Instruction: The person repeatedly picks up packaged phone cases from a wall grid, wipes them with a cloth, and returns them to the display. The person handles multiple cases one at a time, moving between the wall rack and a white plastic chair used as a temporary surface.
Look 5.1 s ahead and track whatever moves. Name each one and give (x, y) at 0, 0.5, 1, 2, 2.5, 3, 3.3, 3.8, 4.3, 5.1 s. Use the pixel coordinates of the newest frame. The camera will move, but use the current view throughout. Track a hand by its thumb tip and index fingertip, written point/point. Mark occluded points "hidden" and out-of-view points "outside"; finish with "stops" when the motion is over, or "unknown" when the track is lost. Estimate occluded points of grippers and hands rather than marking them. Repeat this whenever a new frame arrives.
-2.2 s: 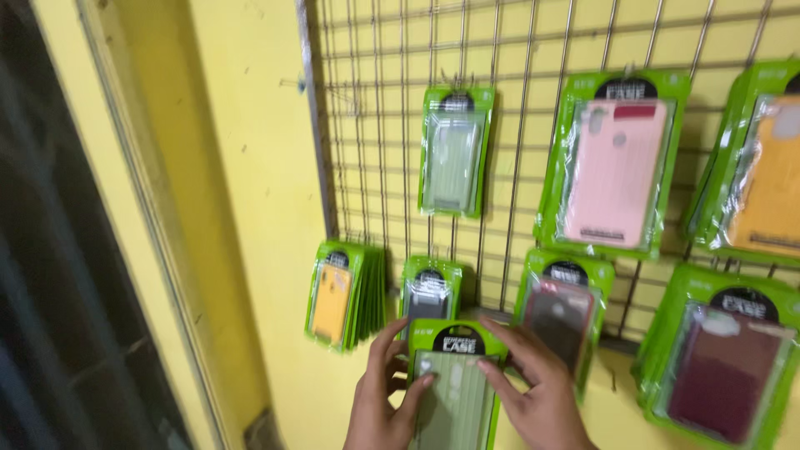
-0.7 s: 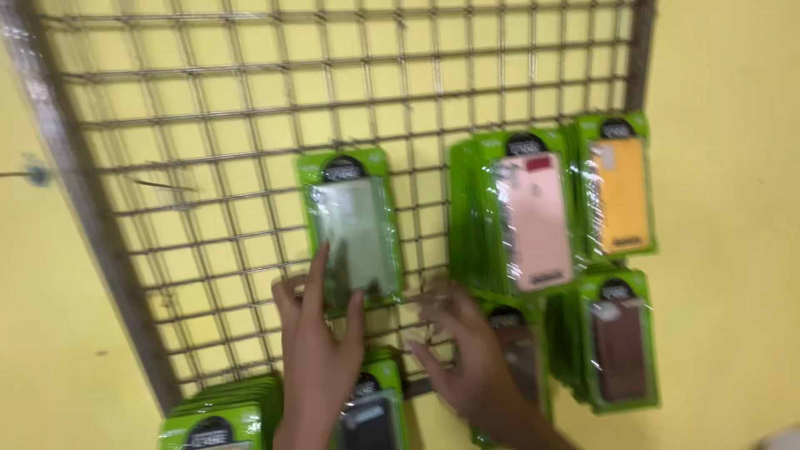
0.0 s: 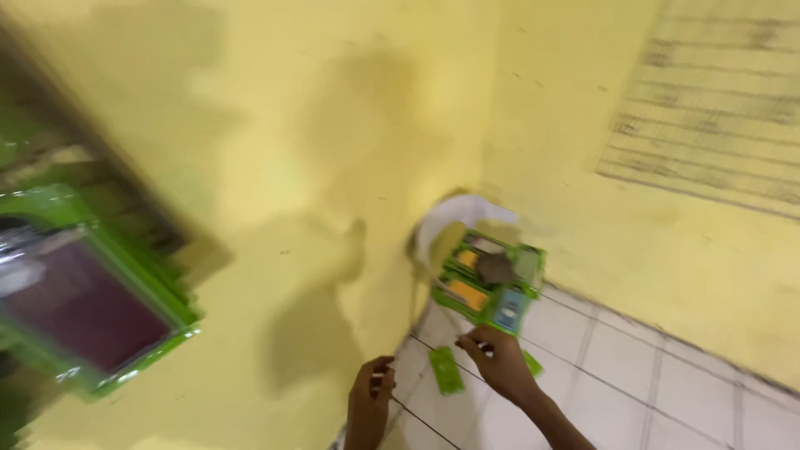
orange phone case in green packaging: (471, 260) (471, 260) (471, 260) (471, 260) (475, 260) (500, 252) (551, 233) (474, 211) (507, 168) (513, 184)
brown-gray wiping cloth: (495, 267) (495, 267) (495, 267) (520, 238) (530, 218) (522, 188) (515, 169) (530, 176) (554, 165) (542, 122)
left hand: (390, 375)/(390, 363) (479, 290)/(478, 285) (484, 251)/(480, 249) (484, 252)/(470, 261) (490, 254)/(465, 264) (515, 242)/(492, 256) (527, 221)/(523, 220) (496, 194)/(489, 189) (532, 131)/(503, 133) (526, 152)/(496, 167)
right hand: (463, 344)/(460, 345) (558, 272)/(555, 272) (537, 241)/(533, 235) (539, 221)/(536, 223) (541, 201)/(535, 206) (533, 189)/(523, 186) (526, 181)/(502, 163) (554, 174)/(531, 182) (570, 191)/(545, 172) (559, 137)/(529, 155)

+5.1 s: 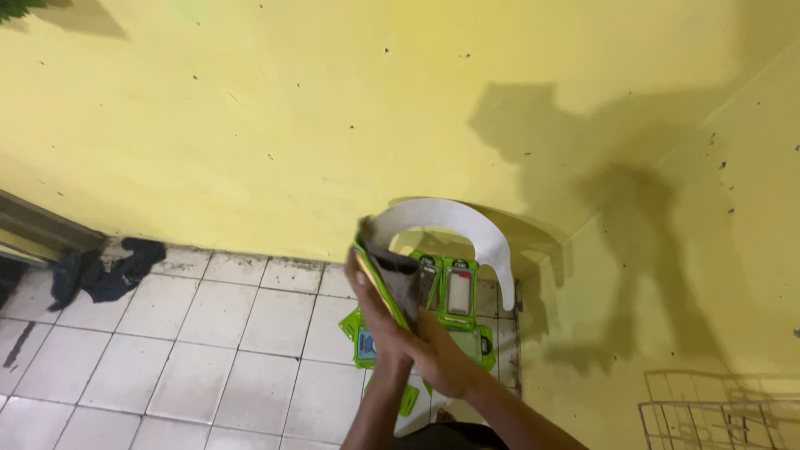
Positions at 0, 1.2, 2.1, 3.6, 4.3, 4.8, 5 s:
orange phone case in green packaging: (385, 285) (385, 337) (258, 291) outside outside outside outside
brown-gray wiping cloth: (402, 281) (432, 288) (431, 303) stops
left hand: (378, 278)/(358, 247) (374, 331)/(372, 331) (248, 282)/(259, 275) outside outside outside outside
right hand: (389, 319)/(376, 285) (439, 297)/(438, 292) (292, 282)/(299, 273) outside outside outside outside

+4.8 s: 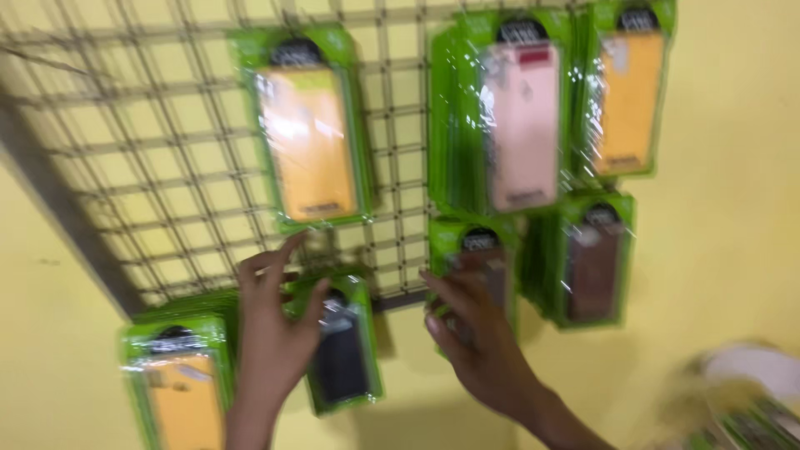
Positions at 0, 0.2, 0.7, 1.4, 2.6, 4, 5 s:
left hand: (324, 285)/(302, 231) (380, 396)/(374, 354) outside outside outside outside outside
right hand: (431, 324)/(425, 278) (539, 431)/(520, 395) outside outside outside outside outside

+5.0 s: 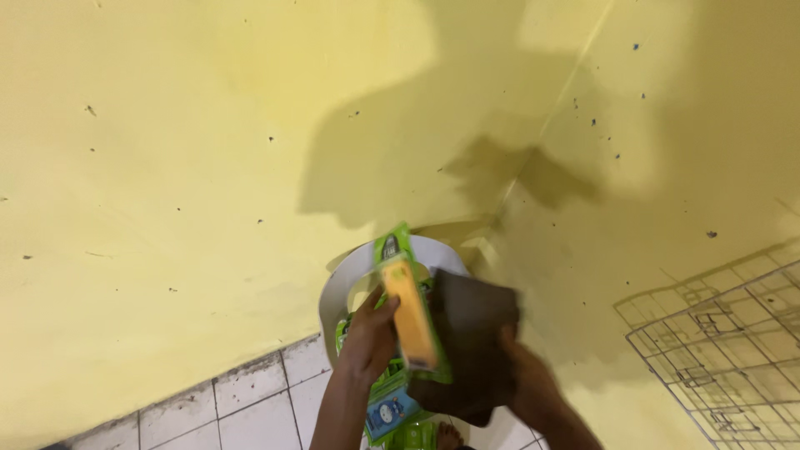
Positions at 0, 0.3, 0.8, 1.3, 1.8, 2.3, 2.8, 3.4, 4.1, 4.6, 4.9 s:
orange phone case in green packaging: (411, 307) (406, 320) (357, 260) (423, 341) (371, 279) (379, 386) (383, 439) outside outside outside hidden
brown-gray wiping cloth: (471, 344) (544, 279) (412, 354) (438, 239) (397, 325) (421, 322) (401, 345) (415, 364) stops
left hand: (390, 299)/(389, 285) (386, 307)/(410, 299) (306, 247)/(358, 224) (384, 295)/(426, 276) (335, 276)/(369, 259) (351, 376)/(372, 370) (352, 426)/(376, 426) outside outside outside unknown
right hand: (513, 332)/(484, 331) (544, 306)/(528, 288) (421, 412)/(403, 364) (427, 325)/(425, 302) (428, 388)/(398, 353) (424, 328)/(426, 329) (405, 374)/(411, 353) outside outside outside unknown

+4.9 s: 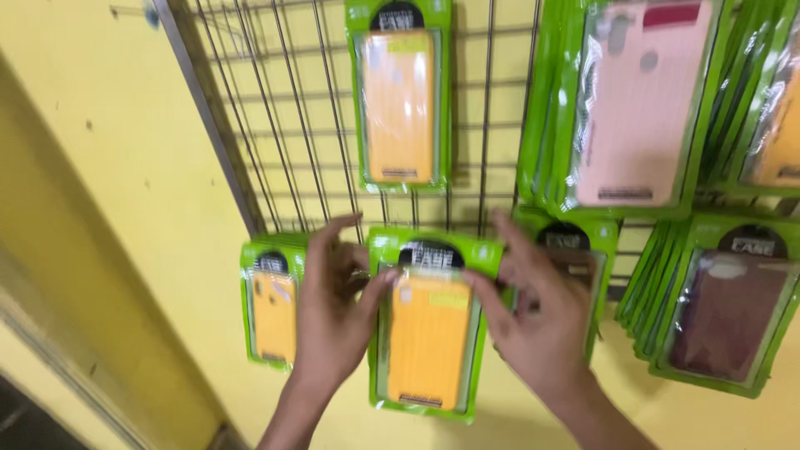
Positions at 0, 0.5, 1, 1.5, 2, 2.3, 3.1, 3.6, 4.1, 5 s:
orange phone case in green packaging: (428, 329) (450, 115) (460, 95) (419, 94) hidden hidden hidden hidden hidden hidden
left hand: (394, 276)/(359, 217) (415, 44)/(408, 3) (424, 43)/(421, 6) (409, 106)/(408, 70) outside outside outside outside outside outside
right hand: (464, 275)/(493, 224) (477, 16)/outside (481, 15)/outside (460, 110)/(470, 47) outside outside outside outside outside outside

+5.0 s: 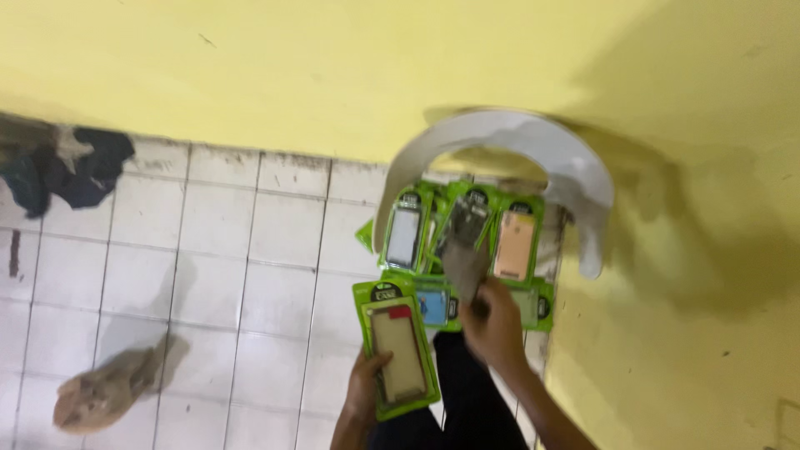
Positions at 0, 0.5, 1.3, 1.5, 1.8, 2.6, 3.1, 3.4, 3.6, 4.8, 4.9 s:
translucent phone case with red label in green packaging: (398, 347) (402, 302) (404, 337) (430, 382) (370, 388) (423, 358) (424, 330) (427, 332) (419, 340) outside outside
brown-gray wiping cloth: (465, 265) (430, 360) (497, 398) (443, 416) (350, 443) (475, 427) (492, 315) (464, 269) (460, 255) hidden hidden
left hand: (386, 356)/(389, 335) (338, 323)/(409, 305) (347, 361)/(343, 289) (376, 417)/(396, 316) (289, 439)/(369, 343) (392, 368)/(349, 311) (410, 316)/(404, 304) (417, 315)/(412, 311) (411, 322)/(406, 318) outside outside
right hand: (461, 303)/(468, 298) (375, 430)/(360, 386) (529, 420)/(505, 375) outside/(462, 415) outside (453, 426)/(459, 398) (501, 302)/(500, 297) (465, 264)/(470, 265) (449, 269)/(464, 261) outside outside

